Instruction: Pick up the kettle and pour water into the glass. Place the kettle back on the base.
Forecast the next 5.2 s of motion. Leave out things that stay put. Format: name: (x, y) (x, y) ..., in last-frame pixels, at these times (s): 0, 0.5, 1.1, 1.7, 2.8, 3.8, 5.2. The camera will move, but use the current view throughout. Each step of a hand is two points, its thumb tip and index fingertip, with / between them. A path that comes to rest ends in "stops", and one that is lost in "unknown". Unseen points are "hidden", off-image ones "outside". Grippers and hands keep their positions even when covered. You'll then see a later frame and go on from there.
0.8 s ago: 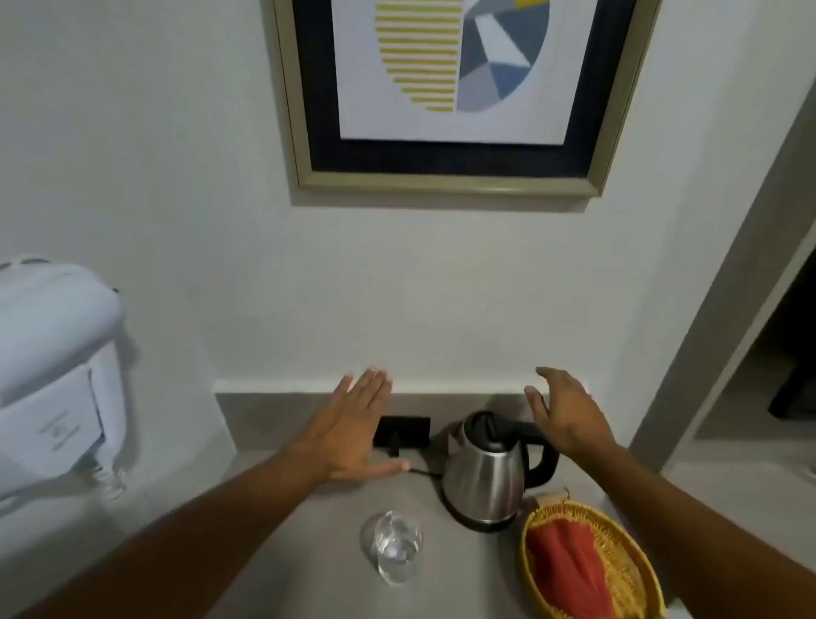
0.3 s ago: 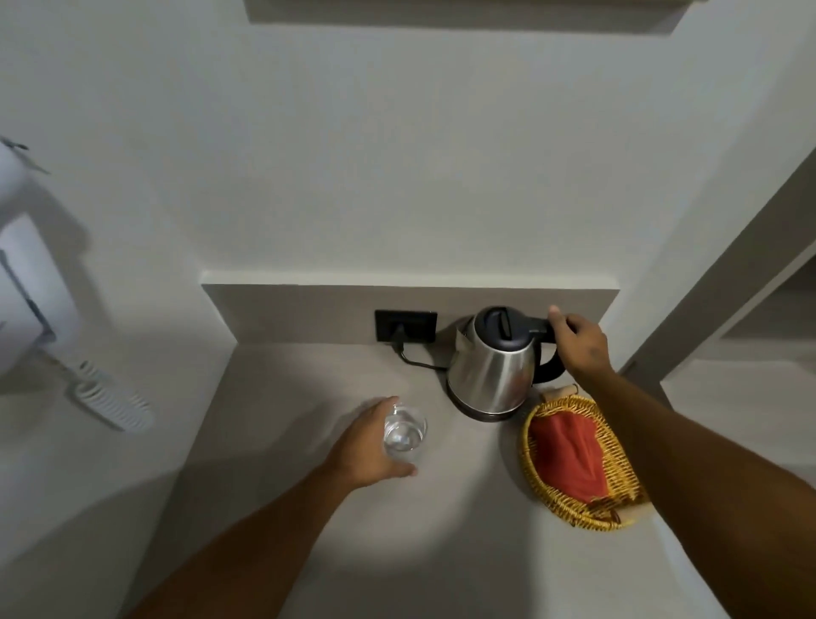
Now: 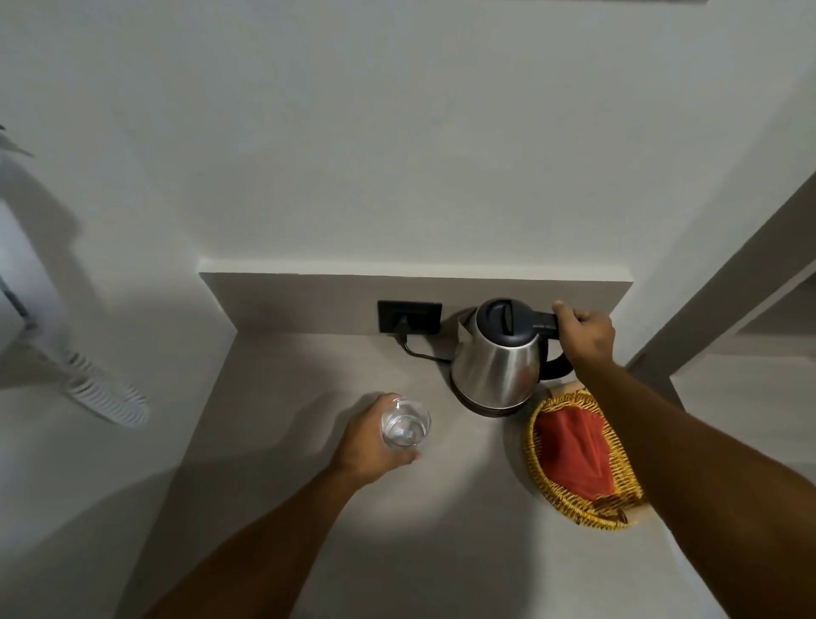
steel electric kettle with black handle: (497, 359) (475, 361) (455, 340) (460, 322) (454, 355) (497, 352) (502, 355)
right hand: (558, 304)/(554, 331) (453, 297)/(473, 312) (387, 333)/(422, 331) (388, 328)/(423, 323) (410, 327)/(446, 334) (558, 303)/(556, 328) (562, 301)/(559, 327)

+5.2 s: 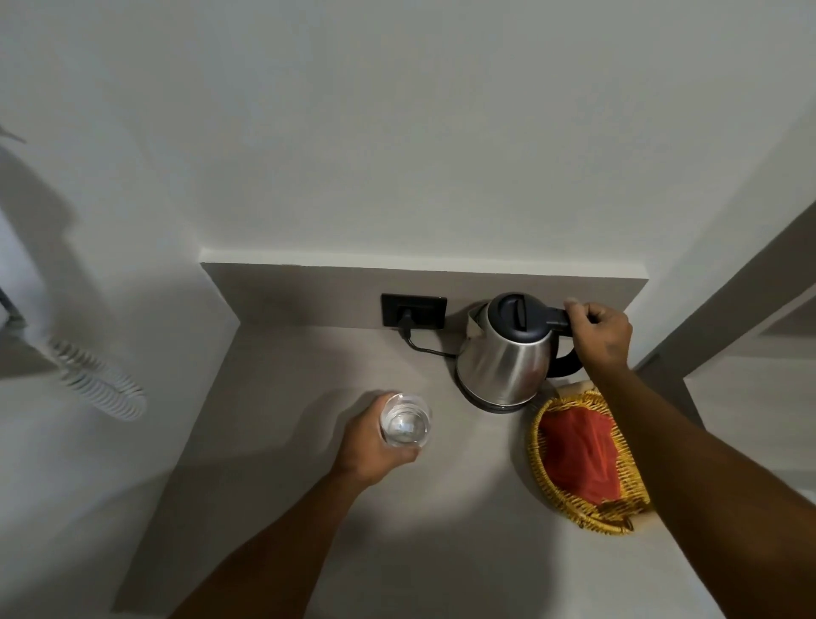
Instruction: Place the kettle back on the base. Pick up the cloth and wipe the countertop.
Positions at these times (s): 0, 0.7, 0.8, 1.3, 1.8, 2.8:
clear drinking glass: (405, 422) (405, 421) (405, 420) (377, 382) (363, 365) (394, 410)
red cloth: (580, 453) (581, 417) (572, 414) (437, 440) (434, 417) (458, 432)
left hand: (419, 457)/(405, 404) (421, 456)/(405, 403) (422, 455)/(405, 402) (396, 412)/(376, 362) (381, 397)/(362, 348) (411, 441)/(392, 390)
right hand: (572, 298)/(568, 325) (563, 422)/(584, 406) (549, 421)/(574, 397) (412, 461)/(425, 428) (417, 436)/(427, 404) (441, 443)/(458, 416)

